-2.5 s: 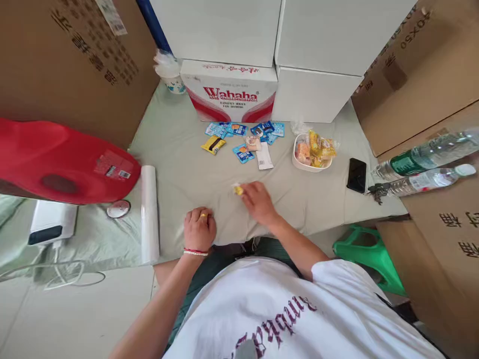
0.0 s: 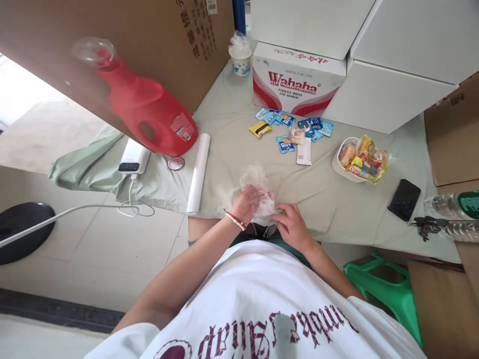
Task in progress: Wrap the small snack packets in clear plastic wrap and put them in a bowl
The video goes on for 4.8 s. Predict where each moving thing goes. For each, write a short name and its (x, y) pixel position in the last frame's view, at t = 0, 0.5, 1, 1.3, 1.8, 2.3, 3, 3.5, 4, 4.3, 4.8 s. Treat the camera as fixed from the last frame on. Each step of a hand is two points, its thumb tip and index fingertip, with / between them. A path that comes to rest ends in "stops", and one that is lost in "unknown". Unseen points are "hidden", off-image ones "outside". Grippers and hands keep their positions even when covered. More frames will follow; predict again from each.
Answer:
clear plastic wrap sheet: (257, 192) (272, 195) (278, 202) (280, 195) (279, 193) (279, 195) (282, 191) stops
left hand: (260, 183)/(263, 190) (266, 189)/(264, 197) (262, 196)/(253, 195) (256, 188)/(248, 180) (251, 177)/(243, 172) (249, 179)/(243, 178) (259, 192)/(263, 180) stops
right hand: (280, 219)/(269, 218) (290, 196)/(289, 198) (305, 194)/(302, 197) (309, 186)/(307, 190) (311, 181)/(307, 183) (314, 183)/(310, 184) (313, 126)/(317, 127) (317, 131)/(319, 122) (312, 133)/(315, 119) (316, 122)/(314, 115) (315, 116)/(316, 118)

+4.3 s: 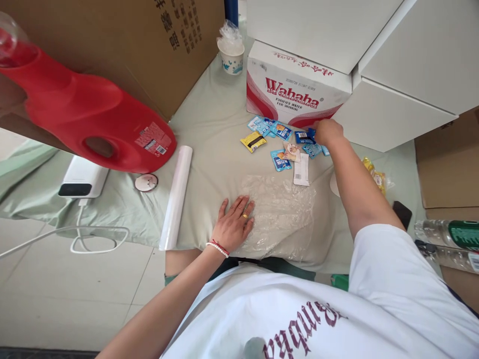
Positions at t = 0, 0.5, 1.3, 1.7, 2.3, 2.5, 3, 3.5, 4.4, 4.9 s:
clear plastic wrap sheet: (278, 213) (278, 213) (278, 213) (278, 213) (278, 213) (271, 219) (272, 200) (263, 198) (282, 208) (275, 202)
dark blue snack packets: (305, 137) (304, 137) (301, 136) (306, 158) (274, 211) (274, 211) (274, 211) (274, 211) (276, 208) (273, 206)
left hand: (251, 219)/(256, 203) (251, 218)/(256, 203) (251, 218)/(255, 204) (252, 218)/(255, 203) (242, 233)/(249, 214) (241, 256)/(249, 239) (241, 200)/(239, 205) (244, 200)/(240, 190) (279, 220)/(286, 211) (274, 227)/(283, 213)
right hand: (314, 136)/(312, 128) (313, 130)/(313, 131) (306, 147)/(299, 133) (305, 172)/(305, 157) (284, 246)/(281, 227) (289, 258)/(286, 248) (305, 204)/(300, 202) (275, 183)/(271, 179) (286, 230)/(273, 226) (289, 203)/(289, 202)

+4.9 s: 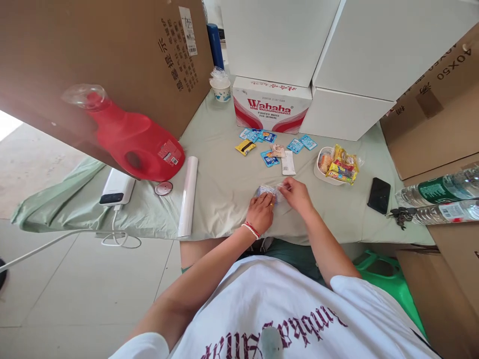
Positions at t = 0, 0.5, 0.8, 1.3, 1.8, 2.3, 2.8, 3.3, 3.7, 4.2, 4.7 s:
clear plastic wrap sheet: (270, 193) (269, 188) (267, 187) (360, 157) (339, 159) hidden hidden hidden hidden hidden hidden
dark blue snack packets: (267, 193) (270, 188) (269, 187) (361, 156) (340, 158) (347, 157) stops
roll of plastic wrap: (188, 196) (188, 196) (188, 196) (188, 196) (188, 196) (190, 191) (214, 195) (255, 205) (262, 207) (269, 206) (265, 201)
left hand: (270, 210)/(277, 198) (236, 214)/(238, 210) (239, 212)/(241, 208) (239, 212)/(241, 209) (239, 213)/(242, 210) (188, 212)/(178, 212) (219, 219)/(211, 217) (253, 237)/(248, 231) (251, 225)/(262, 234) (258, 229)/(258, 232) (260, 229)/(257, 227)
right hand: (279, 187)/(280, 187) (250, 201)/(255, 192) (273, 193)/(270, 186) (366, 147)/(363, 147) (345, 151)/(345, 151) (361, 187)/(353, 180) (302, 201)/(299, 202) (259, 199)/(256, 197) (271, 199)/(263, 197) (268, 207)/(264, 209) (258, 211)/(263, 210)

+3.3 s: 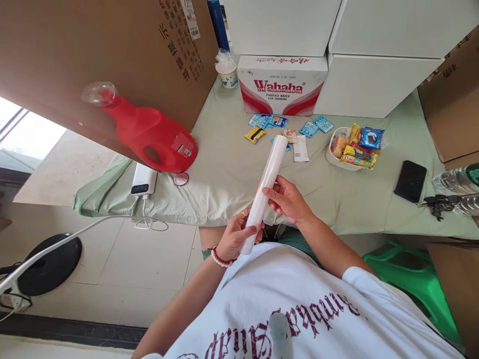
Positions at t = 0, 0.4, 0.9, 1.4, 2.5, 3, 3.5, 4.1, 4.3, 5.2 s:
roll of plastic wrap: (264, 193) (272, 195) (279, 194) (276, 189) (281, 184) (282, 183) (282, 196) (278, 189) (279, 188) (269, 184)
left hand: (262, 225)/(258, 219) (259, 213)/(271, 223) (267, 218)/(268, 220) (270, 217)/(267, 215) (272, 219)/(270, 212) (262, 214)/(268, 211) (271, 222)/(277, 229) (273, 221)/(267, 215) (272, 219)/(269, 217) (256, 213)/(263, 210)
right hand: (267, 187)/(265, 185) (280, 187)/(272, 185) (277, 196)/(273, 198) (267, 200)/(273, 198) (265, 208)/(268, 200) (262, 210)/(266, 201) (276, 216)/(268, 199) (263, 208)/(267, 206) (270, 211)/(268, 207) (273, 204)/(272, 201)

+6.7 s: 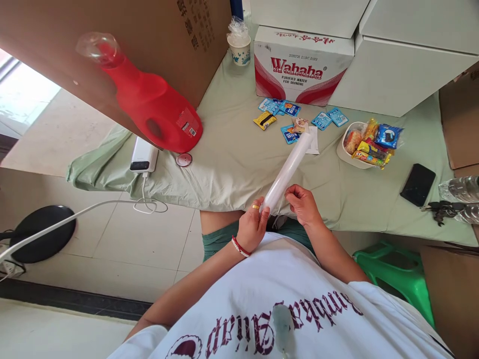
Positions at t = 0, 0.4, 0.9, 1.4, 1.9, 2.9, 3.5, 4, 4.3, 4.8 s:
roll of plastic wrap: (284, 177) (285, 178) (275, 182) (264, 190) (269, 186) (269, 197) (262, 191) (264, 188) (266, 181) (258, 174)
left hand: (266, 207)/(266, 200) (269, 206)/(268, 201) (261, 190)/(275, 200) (275, 183)/(268, 189) (275, 198)/(268, 194) (276, 199)/(270, 195) (260, 184)/(265, 188) (265, 183)/(269, 182) (262, 177)/(265, 184) (261, 176)/(260, 180)
right hand: (284, 196)/(287, 197) (294, 182)/(289, 191) (286, 177)/(288, 190) (282, 184)/(283, 197) (277, 179)/(280, 186) (294, 176)/(287, 179) (266, 170)/(270, 179) (278, 159)/(283, 171) (320, 148)/(317, 161) (342, 155)/(338, 168)

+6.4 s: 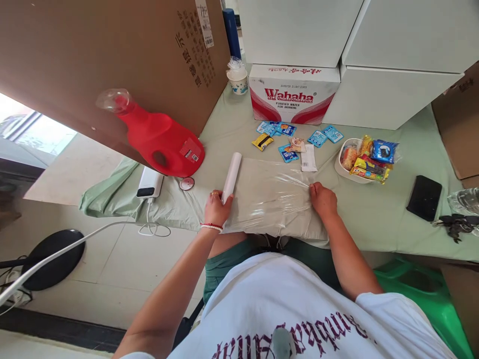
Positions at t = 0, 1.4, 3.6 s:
light blue snack packets: (325, 137) (322, 134) (291, 149)
left hand: (232, 195)/(225, 196) (275, 218)/(276, 202) (274, 217)/(275, 202)
right hand: (312, 187)/(313, 190) (317, 140)/(307, 137) (287, 153)/(294, 148)

